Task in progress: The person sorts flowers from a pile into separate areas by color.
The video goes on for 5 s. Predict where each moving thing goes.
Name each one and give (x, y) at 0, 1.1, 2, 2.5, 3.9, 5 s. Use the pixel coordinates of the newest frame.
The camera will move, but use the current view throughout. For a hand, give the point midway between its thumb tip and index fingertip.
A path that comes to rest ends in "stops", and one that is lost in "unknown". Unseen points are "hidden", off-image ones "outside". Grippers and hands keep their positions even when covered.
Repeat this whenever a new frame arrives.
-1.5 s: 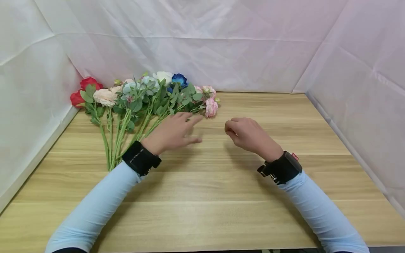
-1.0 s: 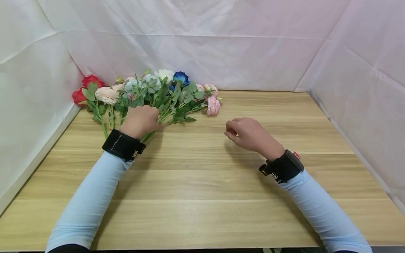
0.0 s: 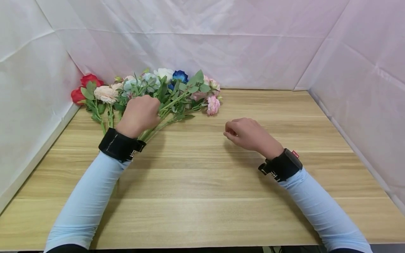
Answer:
pale pink rose stem: (189, 91) (212, 70) (238, 80) (243, 79) (281, 77) (303, 103)
left hand: (147, 112) (175, 112) (208, 129) (213, 132) (204, 120) (201, 120)
right hand: (226, 135) (217, 127) (208, 124) (214, 124) (287, 117) (320, 136)

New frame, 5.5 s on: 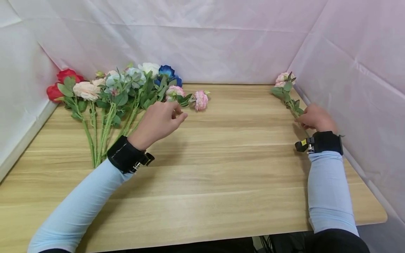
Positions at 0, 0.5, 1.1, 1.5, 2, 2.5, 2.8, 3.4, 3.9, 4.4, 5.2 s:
pink two-bloom flower stem: (178, 100) (178, 100) (178, 100) (178, 100) (164, 105) (158, 96) (153, 81) (149, 66) (158, 68) (171, 77) (185, 80)
left hand: (183, 116) (161, 108) (140, 122) (138, 126) (139, 121) (141, 117) (139, 108) (141, 102) (163, 104) (182, 110) (190, 110)
right hand: (300, 123) (249, 109) (217, 121) (216, 123) (214, 124) (213, 126) (214, 126) (215, 125) (203, 131) (185, 136) (198, 136)

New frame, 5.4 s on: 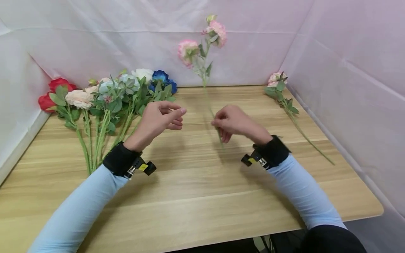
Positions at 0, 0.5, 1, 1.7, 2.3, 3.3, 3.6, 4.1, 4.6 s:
pink two-bloom flower stem: (204, 79) (258, 79) (269, 92) (270, 101) (255, 102) stops
dark blue rose: (156, 86) (156, 86) (156, 86) (156, 86) (156, 86) (153, 87) (150, 87) (141, 62) (148, 56)
left hand: (183, 110) (175, 106) (174, 105) (169, 107) (134, 118) (129, 124) (125, 119) (121, 105) (147, 105)
right hand: (214, 128) (271, 117) (287, 127) (291, 136) (259, 106) (229, 120) (227, 121) (226, 122) (221, 124)

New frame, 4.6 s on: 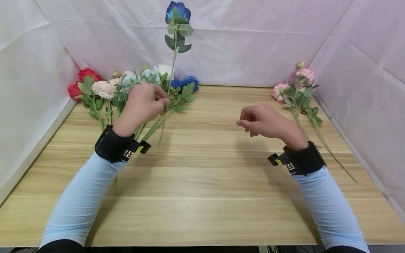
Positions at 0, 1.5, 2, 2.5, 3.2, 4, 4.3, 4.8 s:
dark blue rose: (175, 51) (205, 73) (245, 82) (267, 94) (271, 100) (267, 104) (264, 99) (264, 99)
left hand: (168, 101) (210, 121) (204, 117) (201, 115) (195, 114) (194, 116) (189, 111) (180, 103)
right hand: (240, 126) (212, 133) (255, 122) (283, 127) (292, 136) (287, 134) (279, 116) (249, 111)

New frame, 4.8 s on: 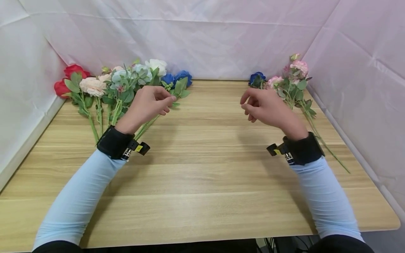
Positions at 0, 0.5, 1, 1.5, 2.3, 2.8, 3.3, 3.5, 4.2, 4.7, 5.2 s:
large leafy blue rose: (177, 91) (177, 91) (177, 91) (172, 94) (166, 65) (161, 55) (171, 63) (177, 67) (208, 77) (216, 79) (212, 81)
left hand: (173, 99) (164, 106) (151, 120) (147, 118) (141, 101) (144, 97) (158, 104) (165, 108) (196, 122) (207, 124) (205, 127)
right hand: (243, 106) (239, 111) (237, 111) (235, 112) (234, 114) (235, 113) (232, 115) (230, 117) (208, 118) (205, 119) (209, 119)

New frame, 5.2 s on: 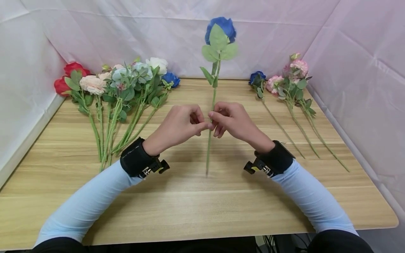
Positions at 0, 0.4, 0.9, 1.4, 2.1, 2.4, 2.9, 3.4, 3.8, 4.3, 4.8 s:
large leafy blue rose: (216, 78) (255, 63) (272, 80) (268, 87) stops
small blue rose: (164, 92) (164, 92) (164, 92) (164, 92) (164, 92) (164, 92) (162, 93) (163, 85) (154, 63) (157, 62) (178, 68)
left hand: (207, 126) (200, 121) (197, 119) (193, 115) (163, 106) (151, 111) (143, 112) (143, 110) (144, 98) (146, 96) (174, 104)
right hand: (210, 117) (248, 99) (275, 109) (279, 114) (272, 102) (249, 102) (232, 114) (231, 115) (230, 116) (230, 116) (225, 115)

